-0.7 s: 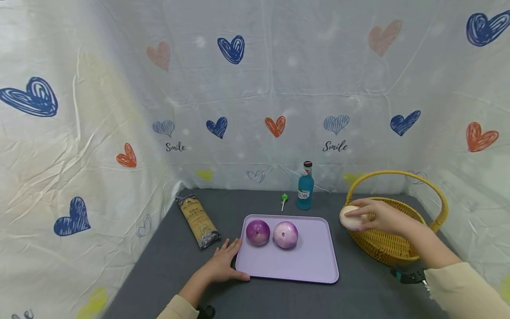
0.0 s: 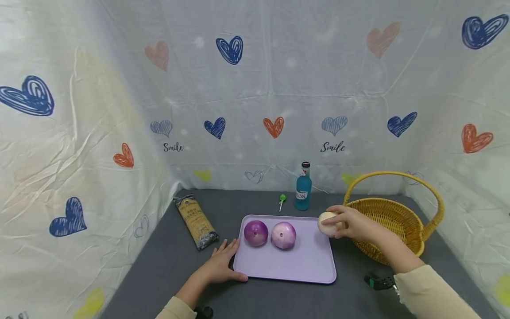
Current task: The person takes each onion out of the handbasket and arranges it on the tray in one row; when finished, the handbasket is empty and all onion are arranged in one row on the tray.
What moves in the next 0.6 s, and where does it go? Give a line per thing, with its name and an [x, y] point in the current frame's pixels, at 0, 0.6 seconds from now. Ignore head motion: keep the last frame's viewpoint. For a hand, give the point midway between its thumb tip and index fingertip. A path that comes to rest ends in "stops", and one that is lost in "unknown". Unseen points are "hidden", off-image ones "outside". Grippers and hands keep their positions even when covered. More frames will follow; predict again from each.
white onion: [328, 223] [318, 232]
right hand: [327, 230] [315, 237]

